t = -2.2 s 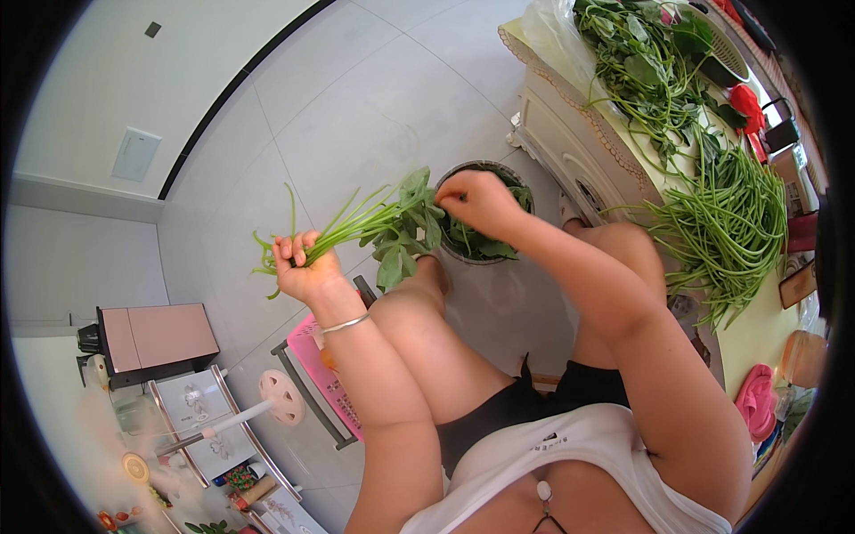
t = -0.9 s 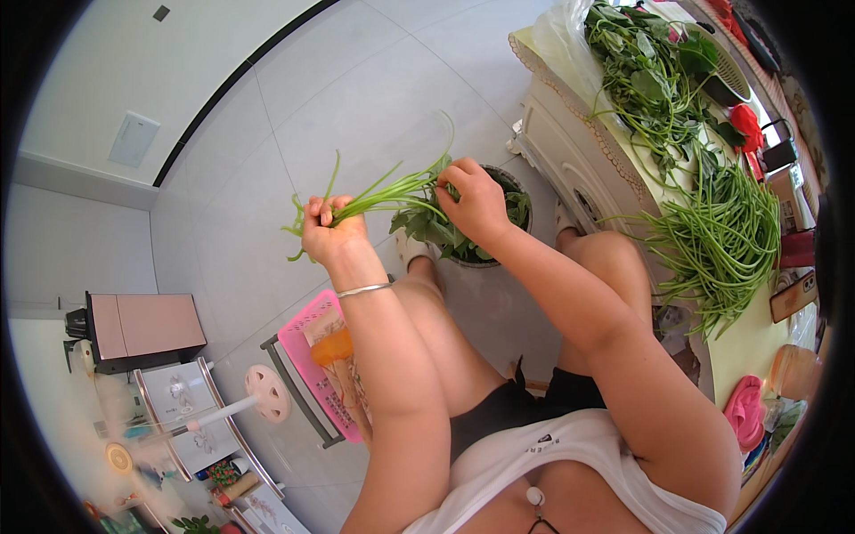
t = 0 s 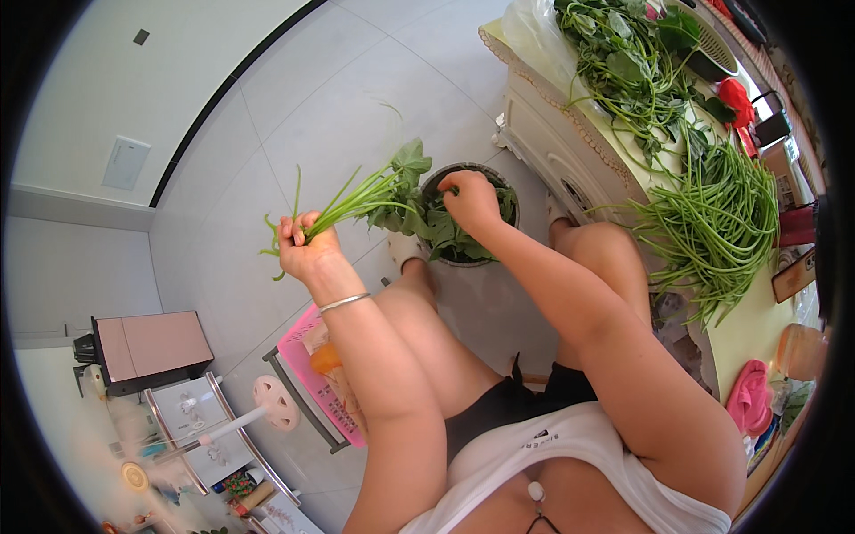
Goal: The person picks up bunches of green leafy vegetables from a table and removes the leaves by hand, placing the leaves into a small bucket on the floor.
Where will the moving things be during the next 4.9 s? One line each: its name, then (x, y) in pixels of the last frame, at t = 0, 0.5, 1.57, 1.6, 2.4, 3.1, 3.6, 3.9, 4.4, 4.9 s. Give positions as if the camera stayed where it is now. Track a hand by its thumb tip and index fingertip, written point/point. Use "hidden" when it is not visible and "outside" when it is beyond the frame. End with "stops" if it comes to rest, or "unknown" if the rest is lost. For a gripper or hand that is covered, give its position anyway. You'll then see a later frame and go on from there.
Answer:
bunch of green leafy stems: (347, 207) (345, 211) (343, 205) (345, 203) (367, 208) (343, 208) (353, 206) (346, 212) (364, 197) (348, 196)
left hand: (279, 222)/(280, 225) (280, 226)/(279, 231) (281, 223)/(280, 235) (282, 220)/(281, 232) (297, 202)/(296, 206) (273, 225)/(273, 240) (280, 217)/(280, 235) (278, 225)/(277, 243) (306, 205)/(304, 222) (293, 214)/(293, 222)
right hand: (452, 194)/(450, 181) (448, 173)/(448, 173) (521, 107)/(515, 110) (508, 118)/(500, 119) (450, 179)/(445, 172) (491, 120)/(484, 120) (426, 177)/(419, 162) (449, 151)/(445, 149) (473, 135)/(468, 143) (424, 218)/(418, 208)

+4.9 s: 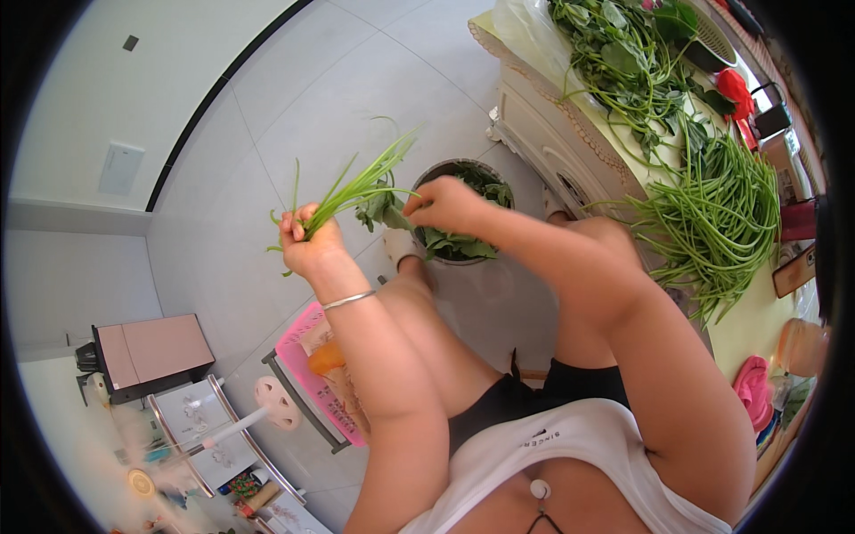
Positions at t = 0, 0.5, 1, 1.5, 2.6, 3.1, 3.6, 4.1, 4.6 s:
bunch of green leafy stems: (337, 199) (329, 205) (334, 202) (338, 204) (330, 211) (326, 215) (318, 218) (311, 220) (319, 223)
left hand: (283, 219)/(283, 228) (275, 226)/(274, 236) (274, 221)/(278, 238) (280, 222)/(281, 237) (271, 230)/(273, 246) (266, 228)/(266, 249) (259, 239)/(258, 256) (252, 250)/(254, 266) (253, 248)/(256, 266)
right hand: (414, 219)/(408, 208) (409, 190)/(406, 193) (465, 144)/(467, 153) (409, 203)/(409, 193) (426, 185)/(413, 171) (421, 179)/(404, 169) (430, 223)/(414, 228) (423, 193)/(413, 203) (440, 152)/(438, 157)

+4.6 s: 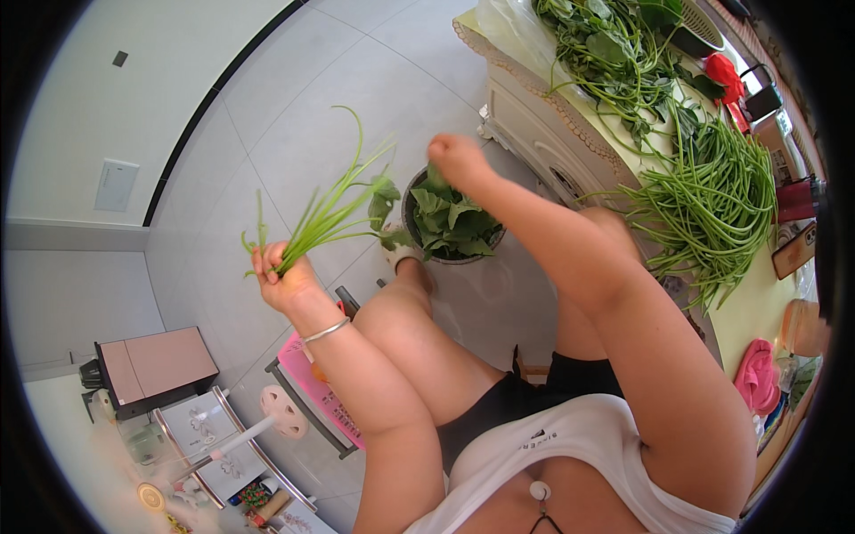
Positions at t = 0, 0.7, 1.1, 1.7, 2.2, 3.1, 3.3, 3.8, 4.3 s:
bunch of green leafy stems: (317, 227) (327, 217) (346, 213) (309, 231) (318, 218) (301, 253) (290, 250) (324, 208) (404, 187)
left hand: (252, 254)/(255, 272) (262, 240)/(264, 256) (283, 220)/(283, 236) (246, 253)/(252, 269) (261, 238)/(266, 258) (243, 248)/(251, 245) (268, 226)/(278, 223) (344, 189)/(350, 192) (430, 194)/(427, 200)
right hand: (434, 150)/(433, 155) (410, 171)/(408, 172) (429, 151)/(422, 158) (460, 131)/(463, 139) (401, 233)/(389, 228) (458, 149)/(449, 145) (464, 220)/(443, 197) (408, 163)/(397, 161) (435, 114)/(417, 104)

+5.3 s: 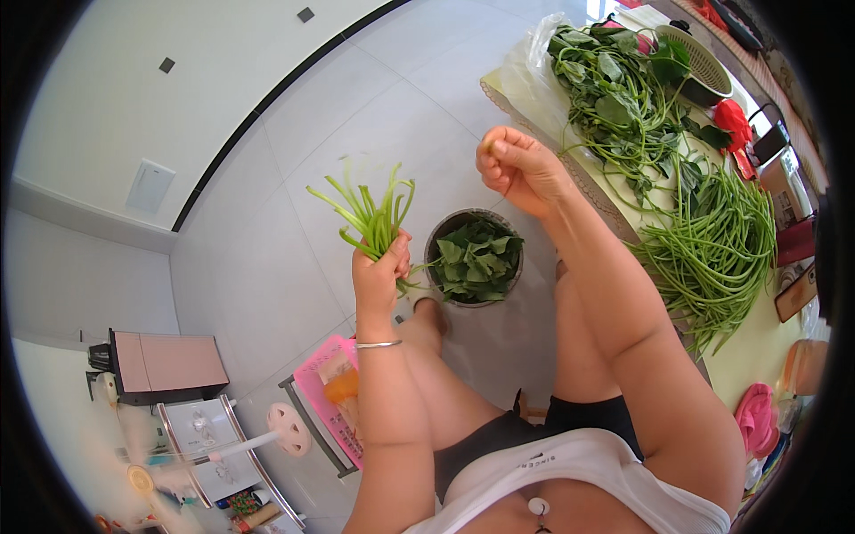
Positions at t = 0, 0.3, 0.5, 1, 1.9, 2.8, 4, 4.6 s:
bunch of green leafy stems: (378, 240) (366, 254) (379, 257) (386, 241) (776, 261) (766, 266) hidden hidden
left hand: (401, 234)/(405, 239) (375, 229)/(379, 233) (369, 225)/(376, 230) (396, 224)/(397, 213) (365, 215)/(385, 213) (401, 218)/(411, 219) (429, 207)/(434, 210) (441, 204)/(447, 209)
right hand: (492, 143)/(495, 150) (466, 243)/(460, 230) (425, 264)/(406, 233) (398, 267)/(387, 241) (784, 215)/(766, 211) (776, 247)/(780, 247) (633, 6)/(640, 21) (643, 121)/(652, 131)

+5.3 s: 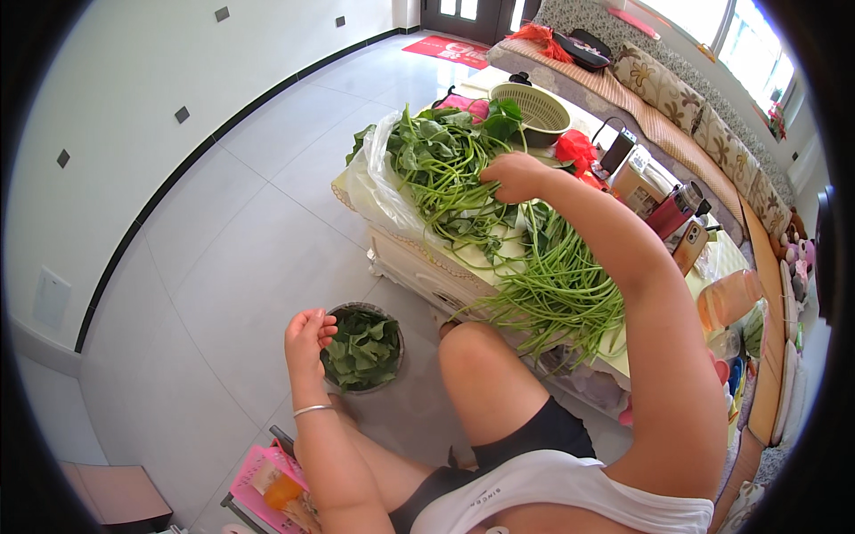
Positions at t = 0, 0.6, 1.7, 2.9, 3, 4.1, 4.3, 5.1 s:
small bunch of green leafy stems: hidden (468, 206) (529, 73) (353, 277) (352, 283) (315, 329) (310, 334) (283, 344)
left hand: (317, 310)/(323, 313) (318, 312)/(324, 315) (319, 308)/(324, 311) (280, 317)/(278, 310) (283, 316)/(279, 307) (313, 313)/(321, 311) (302, 311)/(306, 304) (276, 323)/(280, 318)
right hand: (502, 194)/(490, 185) (490, 217)/(481, 205) (508, 36)/(516, 45) (315, 227)/(311, 226) (325, 231)/(319, 230) (330, 314)/(317, 299) (320, 331)/(312, 319) (319, 320)/(313, 321)

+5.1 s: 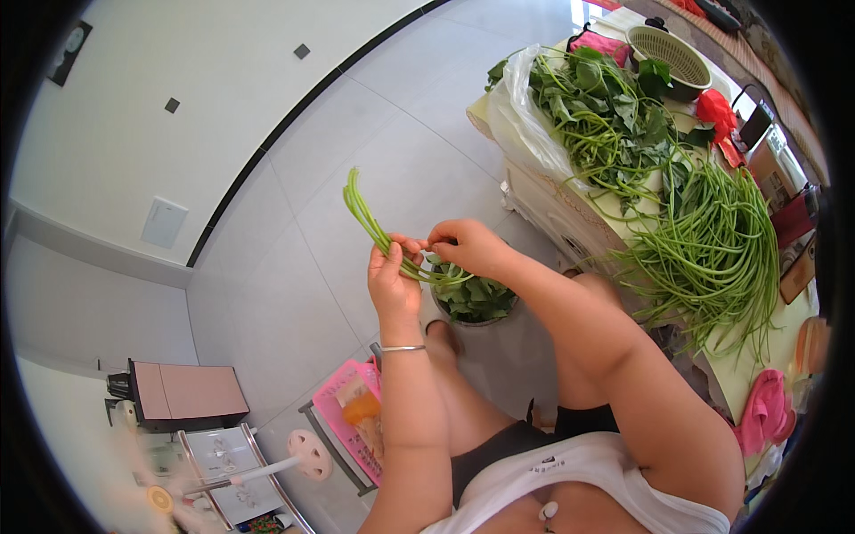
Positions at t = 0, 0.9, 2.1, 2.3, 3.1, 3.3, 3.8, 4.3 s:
small bunch of green leafy stems: (401, 263) (396, 290) (380, 293) (388, 292) (395, 282) (384, 291) (352, 314) (357, 319)
left hand: (398, 241)/(403, 236) (355, 257)/(361, 255) (332, 282)/(334, 278) (338, 277)/(341, 273) (350, 264)/(356, 260) (335, 271)/(344, 267) (300, 299)/(305, 295) (312, 297)/(319, 292)
right hand: (443, 244)/(436, 244) (452, 262)/(445, 259) (464, 220)/(455, 218) (443, 264)/(434, 260) (448, 241)/(447, 244) (471, 222)/(476, 225) (479, 263)/(484, 255) (441, 268)/(430, 272)

